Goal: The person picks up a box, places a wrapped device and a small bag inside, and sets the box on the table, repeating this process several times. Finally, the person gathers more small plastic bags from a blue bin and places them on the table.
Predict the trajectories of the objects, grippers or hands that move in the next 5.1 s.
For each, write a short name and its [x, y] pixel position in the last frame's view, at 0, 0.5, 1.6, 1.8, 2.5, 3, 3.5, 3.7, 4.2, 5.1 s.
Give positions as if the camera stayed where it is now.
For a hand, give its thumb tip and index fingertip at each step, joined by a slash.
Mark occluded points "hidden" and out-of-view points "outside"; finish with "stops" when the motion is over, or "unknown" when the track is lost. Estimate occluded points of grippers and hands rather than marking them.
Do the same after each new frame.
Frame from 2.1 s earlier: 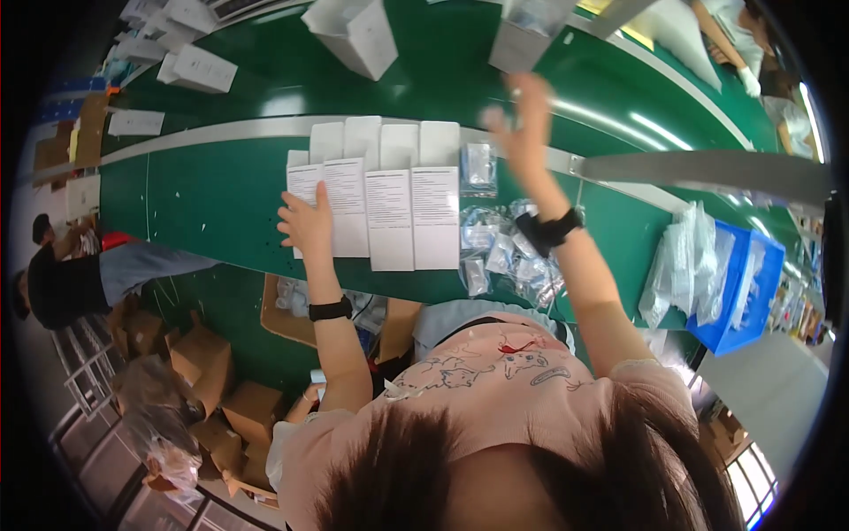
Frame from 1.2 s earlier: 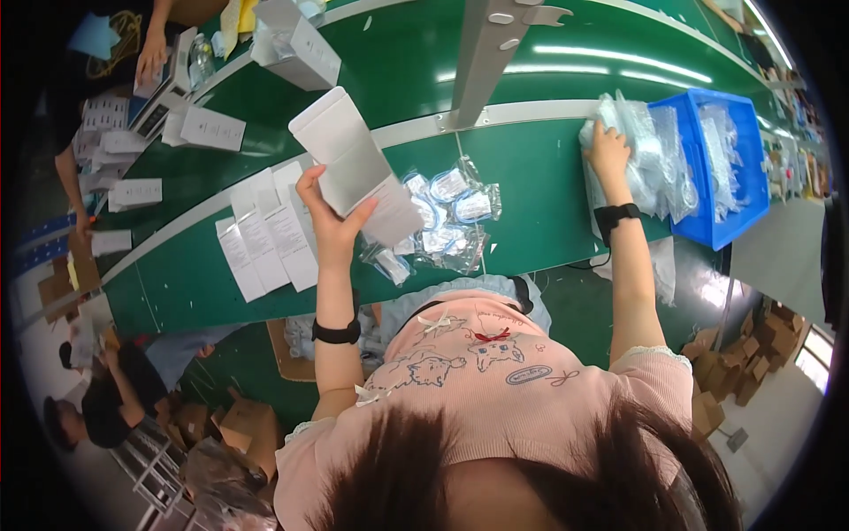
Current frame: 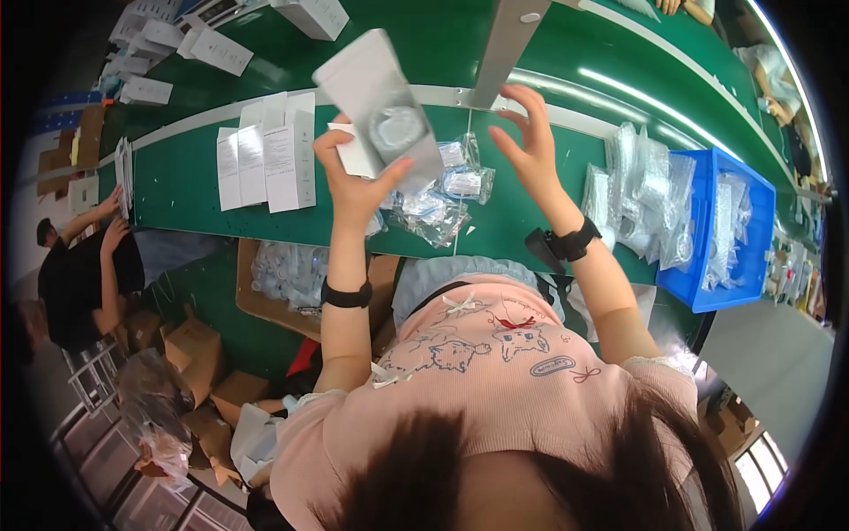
white carton box: [385, 119] [381, 134] [398, 106] [394, 19] [298, 44] stops
white carton box: [289, 159] [289, 159] [289, 159] [289, 159] [332, 190] [363, 159] [351, 160] [348, 163] [356, 154] [316, 138]
bubble-wrapped device: [395, 129] [382, 140] [396, 112] [393, 18] outside hidden hidden hidden hidden hidden
bubble-wrapped device: [597, 206] [597, 206] [597, 206] [597, 206] [598, 207] [451, 96] [294, 68] [296, 61] [287, 75] [291, 145]
small plastic accessory bag: [467, 183] [451, 152] [396, 127] hidden hidden hidden hidden hidden hidden hidden
left hand: [414, 163]/[359, 131] [376, 157]/[364, 141] [310, 146]/[271, 123] [308, 186]/[283, 153] [329, 169]/[312, 149] [373, 181]/[347, 132] [382, 172]/[328, 151] [381, 168]/[332, 141] [386, 175]/[344, 131] [348, 161]/[313, 132]
right hand: [480, 156]/[488, 108] [490, 157]/[484, 139] [394, 148]/[411, 65] [376, 48]/outside [587, 205]/[607, 185] [509, 103]/[546, 60] [372, 89]/[394, 37] [372, 79]/[390, 28] [367, 110]/[367, 57] [389, 126]/[380, 102]

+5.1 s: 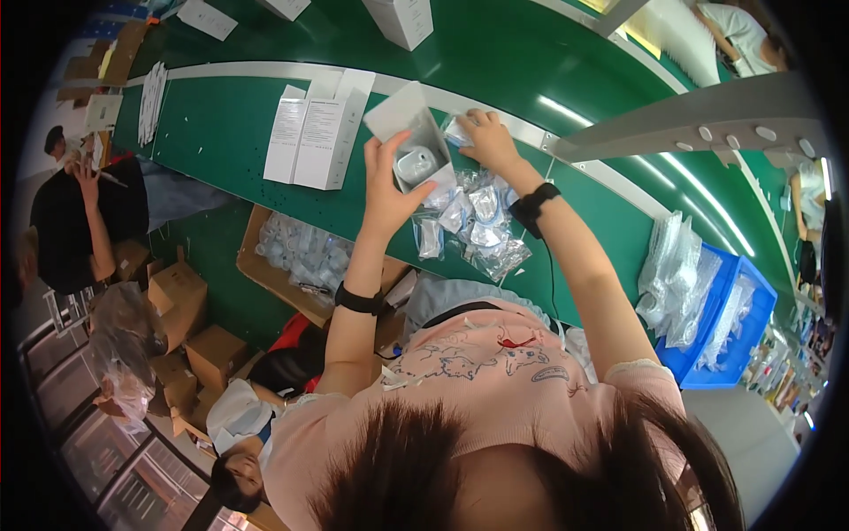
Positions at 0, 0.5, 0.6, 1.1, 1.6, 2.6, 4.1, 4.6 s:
white carton box: [414, 146] [411, 142] [412, 142] [419, 136] [488, 4] hidden outside outside
white carton box: hidden hidden hidden hidden [368, 309] [406, 285] [470, 199] [472, 121]
bubble-wrapped device: [417, 163] [408, 160] [408, 160] [385, 163] hidden hidden hidden hidden
bubble-wrapped device: hidden hidden hidden hidden hidden hidden [657, 242] [672, 251]
small plastic accessory bag: [459, 131] [461, 125] [436, 131] [442, 141] hidden hidden hidden hidden
left hand: [433, 176]/[408, 137] [414, 160]/[399, 157] [415, 159]/[400, 157] [430, 149]/[412, 121] [344, 313]/[330, 310] [395, 285]/[402, 285] [459, 230]/[447, 162] [465, 143]/[452, 87]
right hand: [465, 143]/[463, 116] [470, 130]/[477, 88] [448, 145]/[441, 109] [443, 173]/[448, 102] [475, 19]/outside [473, 333]/[470, 317] [665, 241]/[674, 241] [680, 282]/[683, 221]

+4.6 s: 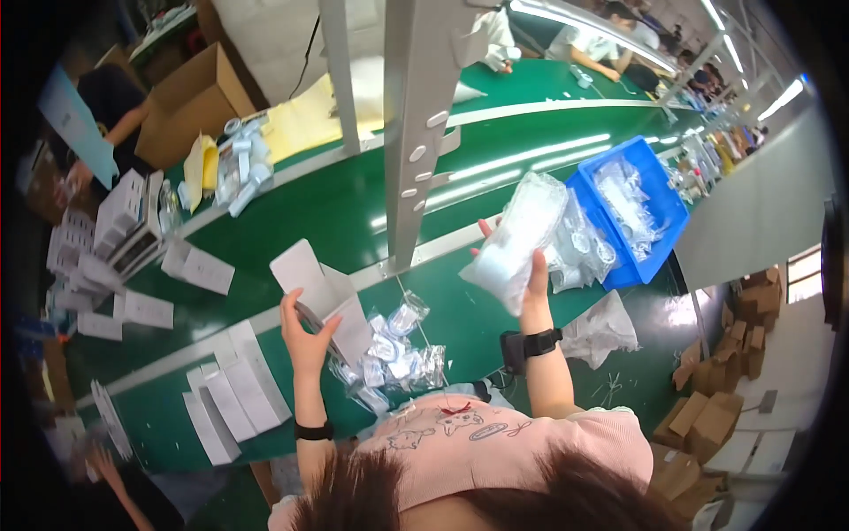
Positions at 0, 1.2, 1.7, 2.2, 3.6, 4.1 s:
white carton box: [325, 303] [299, 288] [297, 296] [296, 290] [227, 245] [227, 245]
white carton box: [259, 382] [259, 382] [259, 382] [259, 382] [341, 320] [321, 334]
bubble-wrapped device: [517, 242] [313, 289] [304, 293] [304, 294] hidden hidden
bubble-wrapped device: hidden [527, 244] [527, 244] [527, 244] [431, 268] [317, 286]
small plastic accessory bag: [406, 315] [412, 306] [331, 296] [323, 303] hidden hidden
left hand: [337, 316]/[300, 289] [320, 311]/[278, 305] [301, 302]/[293, 306] [278, 358]/[236, 336] [365, 341]/[321, 320] [347, 329]/[302, 325]
right hand: [540, 252]/[508, 214] [424, 298]/[420, 284] [350, 292]/[333, 283] [334, 317]/[311, 270] [446, 232]/[450, 206] [324, 279]/[325, 238]

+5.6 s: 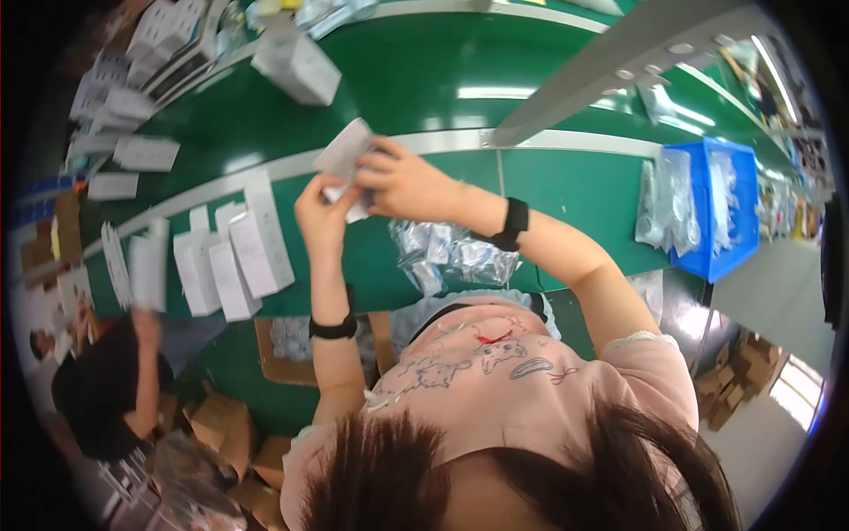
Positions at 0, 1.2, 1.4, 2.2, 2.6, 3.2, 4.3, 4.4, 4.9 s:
white carton box: [348, 166] [378, 67] stops
white carton box: [261, 246] [352, 252] [359, 240] [363, 244] [373, 201] [374, 196] [361, 226] [366, 230] [341, 215]
bubble-wrapped device: [655, 100] [655, 100] [655, 100] [655, 100] [655, 100] [571, 49] [357, 218] [362, 212] [357, 221]
bubble-wrapped device: hidden hidden [676, 190] [539, 193] stops
bubble-wrapped device: hidden hidden [687, 204] [576, 165] stops
bubble-wrapped device: hidden [640, 206] [640, 206] [645, 203] [605, 211] [591, 222] stops
bubble-wrapped device: hidden hidden hidden [670, 200] [621, 224] hidden [618, 201] stops
left hand: [356, 187]/[346, 185] [346, 237]/[324, 217] [347, 220]/[336, 205] [345, 231]/[318, 213] [366, 216]/[323, 162] [381, 226]/[346, 179] [400, 220]/[345, 218] [405, 224]/[351, 223] [389, 223]/[333, 229]
right hand: [380, 214]/[363, 196] [560, 182]/[569, 163] [665, 203]/[687, 192] [652, 194]/[673, 196] [605, 193]/[617, 179] [564, 57]/[577, 42] [390, 179]/[410, 124] [393, 179]/[403, 125] [466, 185]/[467, 158]

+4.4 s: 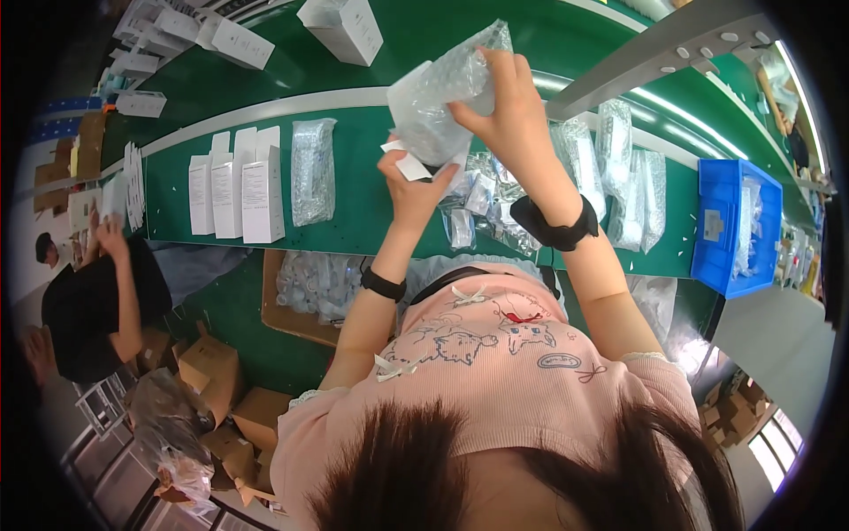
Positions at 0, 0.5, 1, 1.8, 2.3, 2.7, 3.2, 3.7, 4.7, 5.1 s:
white carton box: [422, 149] [404, 122] [409, 118] [399, 106] [444, 6] [386, 8] stops
white carton box: [263, 194] [263, 194] [263, 194] [263, 194] [263, 194] [263, 194] [269, 196] [358, 153] [351, 140] [365, 139]
bubble-wrapped device: [448, 96] [422, 130] [426, 123] [419, 115] outside outside hidden hidden hidden hidden
bubble-wrapped device: [313, 170] [313, 170] [313, 170] [318, 161] [345, 135] [369, 129] [444, 114] [507, 88] [359, 143] [362, 141]
small plastic accessory bag: hidden [510, 160] [510, 113] [443, 136] hidden hidden hidden hidden hidden hidden
small plastic accessory bag: hidden hidden hidden hidden hidden hidden hidden [452, 171] [462, 181] [448, 121]
left hand: [452, 165]/[400, 151] [438, 159]/[382, 149] [421, 137]/[410, 132] [324, 186]/[300, 174] [360, 162]/[349, 147] [392, 156]/[380, 138] [267, 175]/[243, 165] [373, 175]/[349, 118] [383, 175]/[331, 146] [363, 148]/[352, 145]
right hand: [458, 106]/[479, 57] [513, 146]/[519, 120] [516, 115]/[526, 102] [440, 161]/[427, 84] [466, 7]/outside [428, 119]/[405, 83] [446, 144]/[451, 105] [536, 71]/[514, 59] [464, 169]/[457, 157] [473, 117]/[473, 103]

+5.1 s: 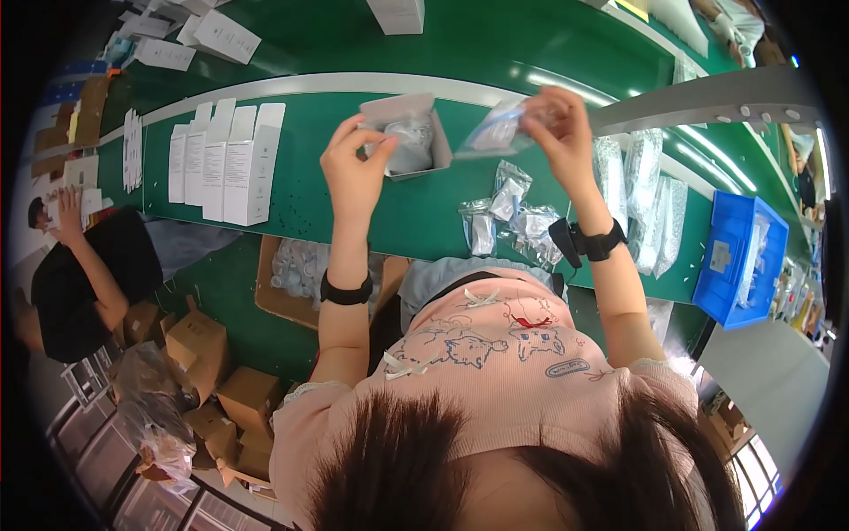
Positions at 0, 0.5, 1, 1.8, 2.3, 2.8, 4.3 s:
white carton box: [409, 137] [427, 123] [422, 130] [432, 115] outside stops
white carton box: [248, 175] [248, 175] [248, 175] [256, 168] [397, 140] [408, 138] [488, 143]
bubble-wrapped device: [410, 141] [422, 126] [417, 127] [433, 104] outside stops
bubble-wrapped device: hidden [662, 61] [662, 61] [662, 61] [662, 61] [662, 61] [513, 88]
small plastic accessory bag: [499, 129] [433, 141] [431, 153] [453, 138] outside outside hidden
left hand: [394, 142]/[382, 138] [417, 131]/[408, 126] [420, 139]/[410, 135] [281, 184]/[248, 146] [395, 172]/[377, 121] [403, 156]/[385, 113] [507, 161]/[463, 129]
right hand: [518, 126]/[521, 111] [473, 143]/[447, 138] [478, 179]/[459, 162] [450, 180]/[442, 101] [495, 57]/[534, 9] [642, 56]/[661, 45] [543, 135]/[568, 100]

